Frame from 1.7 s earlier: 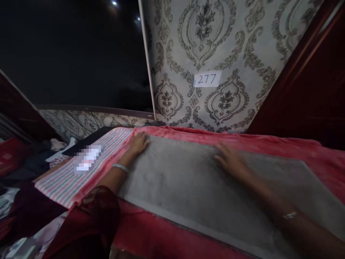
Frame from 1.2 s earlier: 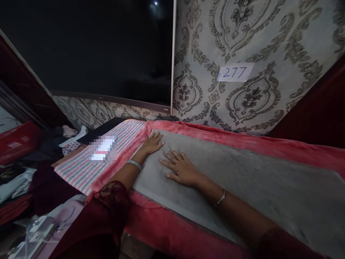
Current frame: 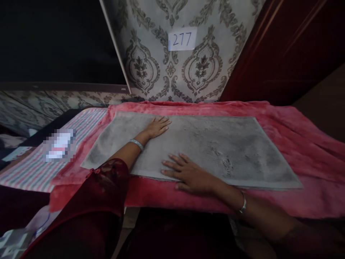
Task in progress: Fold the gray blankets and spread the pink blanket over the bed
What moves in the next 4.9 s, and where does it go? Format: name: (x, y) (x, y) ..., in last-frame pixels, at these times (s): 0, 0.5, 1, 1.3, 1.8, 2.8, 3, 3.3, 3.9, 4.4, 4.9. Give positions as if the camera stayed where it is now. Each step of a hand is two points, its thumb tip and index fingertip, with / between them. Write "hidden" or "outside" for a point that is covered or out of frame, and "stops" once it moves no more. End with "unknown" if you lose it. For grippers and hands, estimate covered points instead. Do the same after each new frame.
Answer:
left hand: (167, 128)/(170, 122) (201, 125)/(206, 121) (205, 125)/(208, 120) (217, 122)/(219, 118) (242, 130)/(246, 124) (154, 138)/(154, 128) (116, 142)/(114, 132) (97, 147)/(96, 145) (96, 153)/(97, 148) (93, 151)/(95, 146) (94, 153)/(93, 147)
right hand: (171, 190)/(161, 173) (214, 140)/(207, 132) (218, 162)/(212, 147) (245, 150)/(237, 138) (242, 153)/(249, 141) (196, 150)/(192, 139) (161, 150)/(156, 139) (127, 158)/(121, 148) (116, 165)/(110, 157) (122, 126)/(121, 119) (117, 119)/(121, 118)

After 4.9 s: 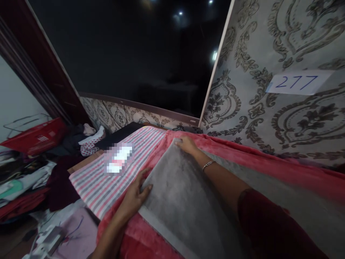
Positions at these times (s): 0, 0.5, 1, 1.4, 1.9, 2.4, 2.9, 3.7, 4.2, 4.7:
left hand: (152, 183)/(150, 170) (148, 185)/(150, 171) (184, 179)/(177, 162) (184, 181)/(177, 164) (167, 203)/(167, 179) (161, 205)/(161, 184) (184, 186)/(181, 167) (199, 159)/(192, 147) (202, 159)/(194, 147) (201, 184)/(199, 168)
right hand: (175, 143)/(178, 142) (177, 141)/(177, 144) (176, 142)/(177, 144) (172, 142)/(174, 143) (172, 143)/(174, 144) (183, 142)/(184, 146) (229, 160)/(231, 164) (238, 162)/(239, 166) (237, 199)/(229, 179) (239, 208)/(229, 186)

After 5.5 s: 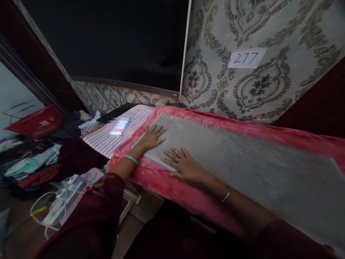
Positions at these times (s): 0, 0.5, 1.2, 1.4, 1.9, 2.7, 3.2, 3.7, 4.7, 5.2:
left hand: (166, 139)/(167, 129) (163, 138)/(165, 129) (185, 125)/(188, 123) (185, 126)/(187, 121) (204, 125)/(208, 122) (222, 132)/(226, 129) (240, 136)/(245, 135) (241, 136)/(244, 134) (264, 139)/(268, 138) (316, 152)/(322, 151)
right hand: (169, 173)/(163, 159) (178, 154)/(174, 143) (180, 154)/(177, 141) (180, 157)/(176, 145) (210, 158)/(203, 145) (232, 190)/(215, 168) (237, 158)/(229, 145) (250, 203)/(232, 184) (275, 196)/(261, 173) (308, 177)/(298, 160)

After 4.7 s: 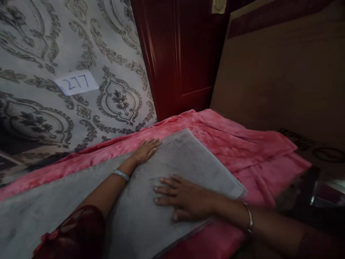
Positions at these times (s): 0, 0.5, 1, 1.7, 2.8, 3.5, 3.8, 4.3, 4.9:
left hand: (156, 149)/(161, 143) (183, 138)/(187, 133) (184, 139)/(187, 134) (151, 159)/(154, 150) (114, 183)/(120, 169) (93, 195)/(101, 178) (64, 210)/(74, 193) (47, 221)/(59, 202) (4, 256)/(19, 233)
right hand: (171, 223)/(154, 204) (184, 170)/(176, 156) (191, 198)/(179, 176) (168, 178)/(162, 163) (119, 223)/(113, 204) outside/(70, 255) outside/(67, 241) outside outside

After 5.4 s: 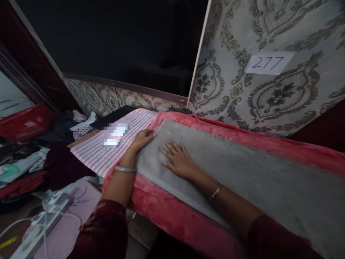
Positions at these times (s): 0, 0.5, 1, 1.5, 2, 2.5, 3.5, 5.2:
gray blanket: (243, 183) (236, 176) (237, 179) (255, 190) (279, 205) (289, 203) (282, 200) (290, 202)
right hand: (163, 162)/(160, 149) (152, 172)/(147, 157) (150, 195)/(140, 178) (197, 173)/(191, 160) (241, 151)/(226, 143) (280, 175)/(260, 162) (280, 173)/(275, 173) (286, 200)/(288, 206)

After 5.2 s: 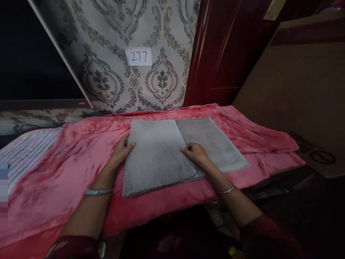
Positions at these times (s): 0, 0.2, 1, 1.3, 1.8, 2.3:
left hand: (137, 143)/(131, 134) (137, 143)/(128, 133) (149, 157)/(150, 143) (146, 133)/(152, 131) (148, 134)/(150, 127) (137, 131)/(140, 127)
right hand: (182, 150)/(185, 153) (183, 150)/(185, 154) (163, 172)/(160, 155) (144, 177)/(135, 162) (135, 182)/(123, 167) (142, 164)/(133, 153)

